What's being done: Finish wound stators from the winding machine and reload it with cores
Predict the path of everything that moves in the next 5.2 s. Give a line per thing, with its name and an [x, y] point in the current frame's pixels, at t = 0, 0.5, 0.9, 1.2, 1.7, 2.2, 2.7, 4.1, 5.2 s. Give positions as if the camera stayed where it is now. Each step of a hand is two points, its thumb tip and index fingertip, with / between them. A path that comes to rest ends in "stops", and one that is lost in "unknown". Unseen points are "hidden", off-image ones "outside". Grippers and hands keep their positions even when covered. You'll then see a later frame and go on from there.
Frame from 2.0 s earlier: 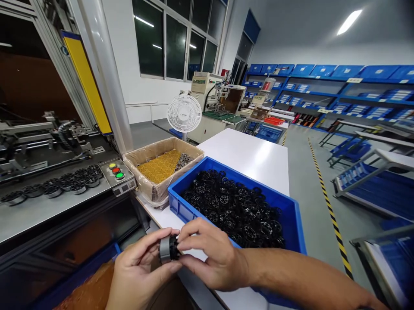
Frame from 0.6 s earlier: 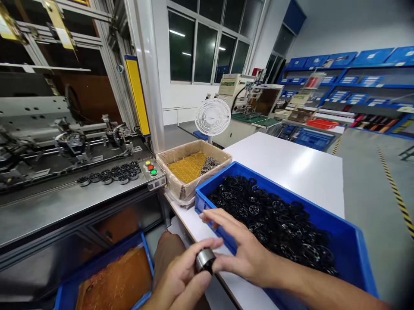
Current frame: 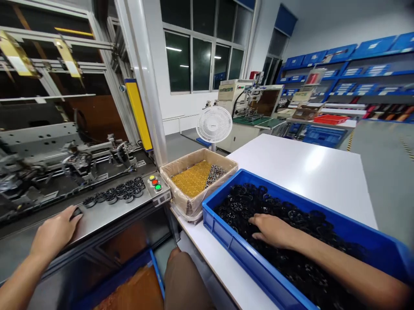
steel stator core: [76, 213] hidden hidden hidden [90, 203] stops
steel stator core: hidden hidden hidden hidden [202, 238] [214, 286] [215, 285] [201, 262] [216, 274]
black plastic end cap: hidden hidden hidden hidden [232, 229] [225, 290] [228, 289] [204, 267] hidden
left hand: [86, 208]/[81, 215] [167, 169]/[164, 162] [211, 180]/[210, 178] [208, 176]/[207, 174] [206, 247]/[202, 225] outside/[219, 268] [232, 306]/[221, 261] [216, 272]/[209, 249] [234, 300]/[221, 257]
right hand: [255, 234]/[249, 224] [258, 227]/[250, 227] [264, 223]/[253, 221] [261, 228]/[253, 225] [233, 236]/[228, 218] [231, 303]/[225, 282] [234, 304]/[225, 276] [256, 213]/[257, 207] [236, 292]/[228, 271]

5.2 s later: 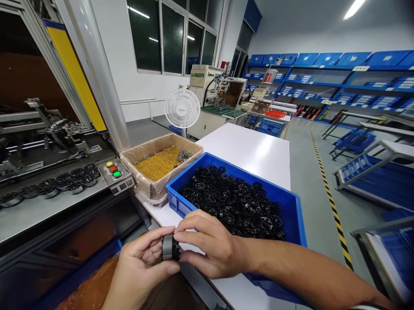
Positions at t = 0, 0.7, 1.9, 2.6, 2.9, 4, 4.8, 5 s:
steel stator core: [168, 247] [165, 253] outside hidden hidden hidden hidden hidden
black plastic end cap: [176, 248] [175, 259] hidden hidden hidden hidden hidden hidden
steel stator core: hidden hidden hidden hidden hidden [150, 250] [160, 261] [158, 260]
black plastic end cap: hidden hidden hidden hidden hidden [170, 243] [168, 262] [168, 262]
left hand: [182, 265]/[174, 231] [175, 264]/[173, 236] outside [105, 163]/[104, 153] [178, 161]/[179, 158] [160, 267]/[153, 234] [173, 276]/[164, 241] [174, 276]/[164, 240]
right hand: [183, 257]/[175, 241] [183, 268]/[175, 251] [180, 238]/[177, 219] [215, 213]/[205, 208] [218, 214]/[209, 208] [179, 237]/[171, 235] [175, 278]/[168, 253] [172, 280]/[169, 252]

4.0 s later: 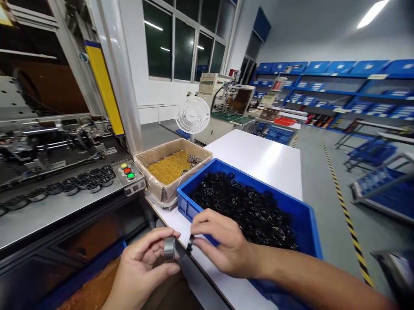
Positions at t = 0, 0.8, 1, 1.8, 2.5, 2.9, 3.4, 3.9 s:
steel stator core: [169, 250] [180, 261] [178, 260] [171, 234] [175, 255] [181, 262] [181, 265] [180, 266]
black plastic end cap: [190, 245] [189, 262] [190, 262] [174, 239] hidden hidden hidden hidden
black plastic end cap: hidden hidden hidden hidden [186, 258] [190, 262] [190, 265] [190, 267]
left hand: [180, 266]/[171, 234] [193, 277]/[183, 242] [193, 277]/[183, 241] [174, 242]/[172, 225] [188, 268]/[181, 235] [199, 274]/[185, 242] [198, 280]/[189, 246] [193, 283]/[190, 246]
right hand: [198, 240]/[191, 236] [196, 278]/[190, 254] [195, 279]/[190, 253] [222, 189]/[224, 185] [194, 266]/[192, 267] [196, 271]/[194, 262] [196, 276]/[190, 255] [197, 282]/[189, 255]

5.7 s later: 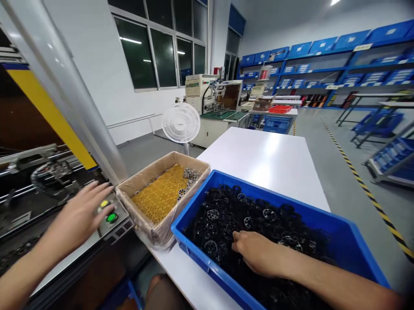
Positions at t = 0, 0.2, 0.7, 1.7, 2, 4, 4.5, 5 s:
right hand: [245, 257]/[235, 254] [246, 258]/[236, 251] [244, 255]/[236, 254] outside unknown

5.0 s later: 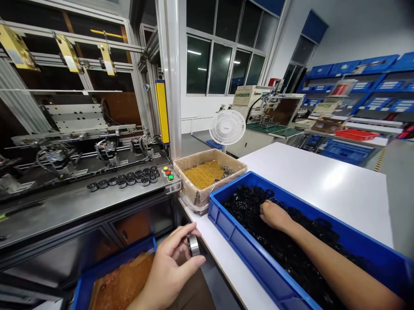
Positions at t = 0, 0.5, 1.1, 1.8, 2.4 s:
steel stator core: [193, 246] [212, 251] [212, 247] [214, 255] [214, 257]
black plastic end cap: hidden [231, 244] [223, 249] [223, 256] [224, 260]
left hand: [202, 255]/[200, 228] [222, 263]/[213, 234] [228, 261]/[215, 234] [230, 272]/[219, 241] [229, 279]/[219, 244]
right hand: [256, 210]/[260, 211] [232, 251]/[225, 245] [232, 263]/[226, 254] [229, 268]/[222, 247] [230, 278]/[222, 248]

